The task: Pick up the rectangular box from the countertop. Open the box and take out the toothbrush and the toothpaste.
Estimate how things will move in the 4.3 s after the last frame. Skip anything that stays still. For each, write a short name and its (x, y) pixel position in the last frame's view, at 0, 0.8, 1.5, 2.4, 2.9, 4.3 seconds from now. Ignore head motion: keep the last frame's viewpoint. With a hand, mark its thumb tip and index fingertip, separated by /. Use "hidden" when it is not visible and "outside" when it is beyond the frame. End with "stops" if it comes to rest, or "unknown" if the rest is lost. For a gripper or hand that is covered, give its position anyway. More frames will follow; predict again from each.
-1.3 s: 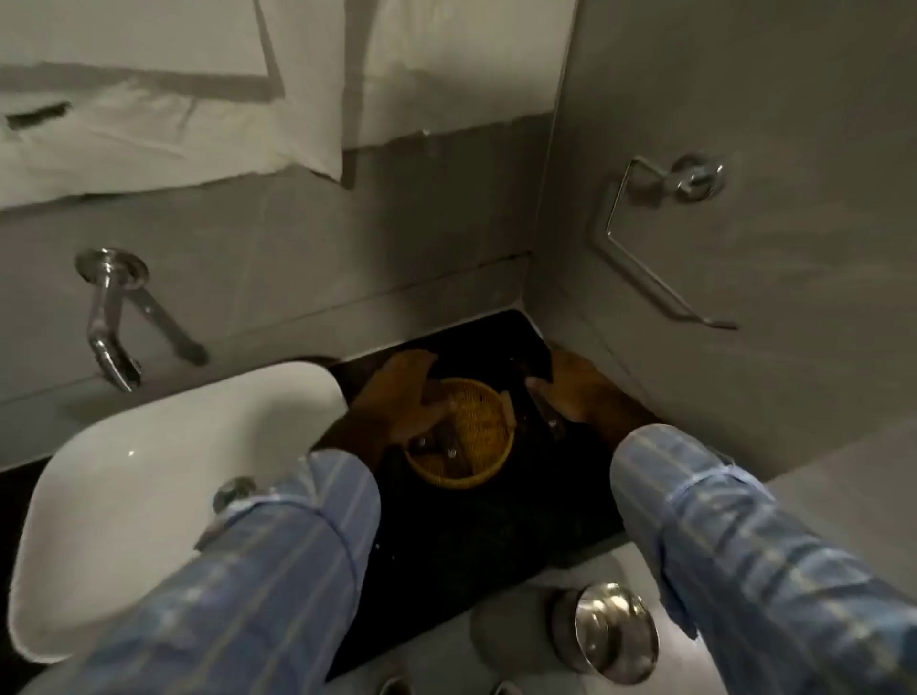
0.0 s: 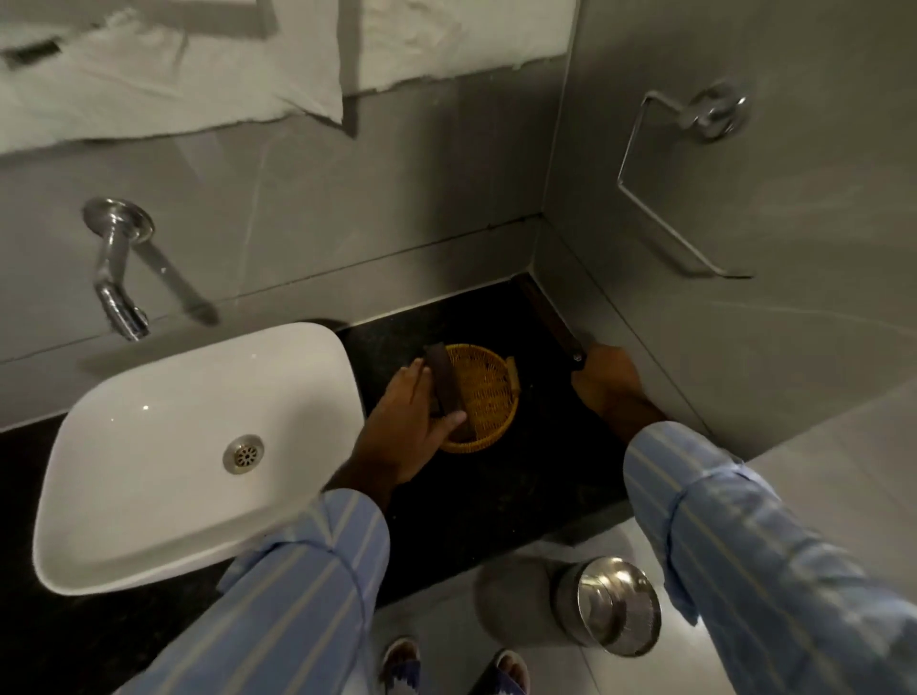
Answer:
long dark brown box: (553, 324) (587, 115) (570, 85) (569, 75) outside outside
left hand: (460, 407)/(429, 361) (444, 36)/(451, 47) (425, 20)/(432, 43) (417, 97)/(433, 99) (377, 142)/(408, 150) (452, 166)/(441, 186)
right hand: (582, 368)/(589, 362) (616, 232)/(615, 209) (620, 193)/(623, 146) (546, 98)/(521, 127) (509, 52)/(517, 57) outside/(556, 10)

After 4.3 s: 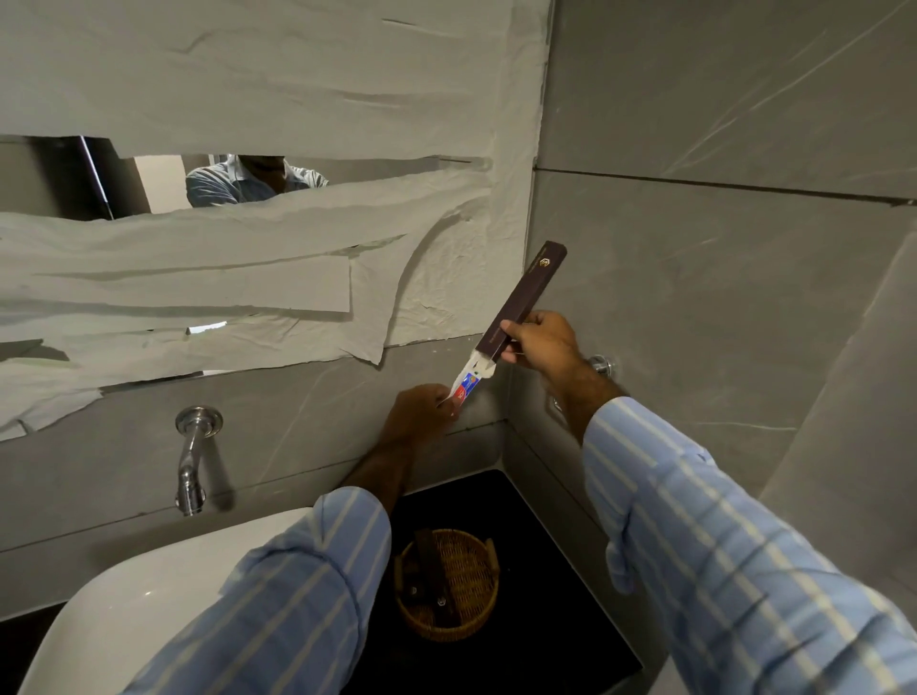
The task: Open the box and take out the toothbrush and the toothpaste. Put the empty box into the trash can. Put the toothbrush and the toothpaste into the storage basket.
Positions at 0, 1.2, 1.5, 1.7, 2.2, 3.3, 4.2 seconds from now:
long dark brown box: (521, 301) (584, 588) outside outside outside outside hidden
white toothbrush: hidden (533, 579) (573, 665) outside outside (596, 602) (477, 515)
small red and blue toothpaste tube: (466, 387) (539, 596) (578, 686) outside outside (608, 625) (452, 530)
left hand: (457, 395)/(448, 405) (532, 604)/(528, 612) outside outside outside (604, 618)/(590, 584) (452, 517)/(450, 512)
right hand: (504, 326)/(508, 327) (586, 606)/(582, 608) outside outside outside (614, 616)/(605, 612) (478, 512)/(477, 513)

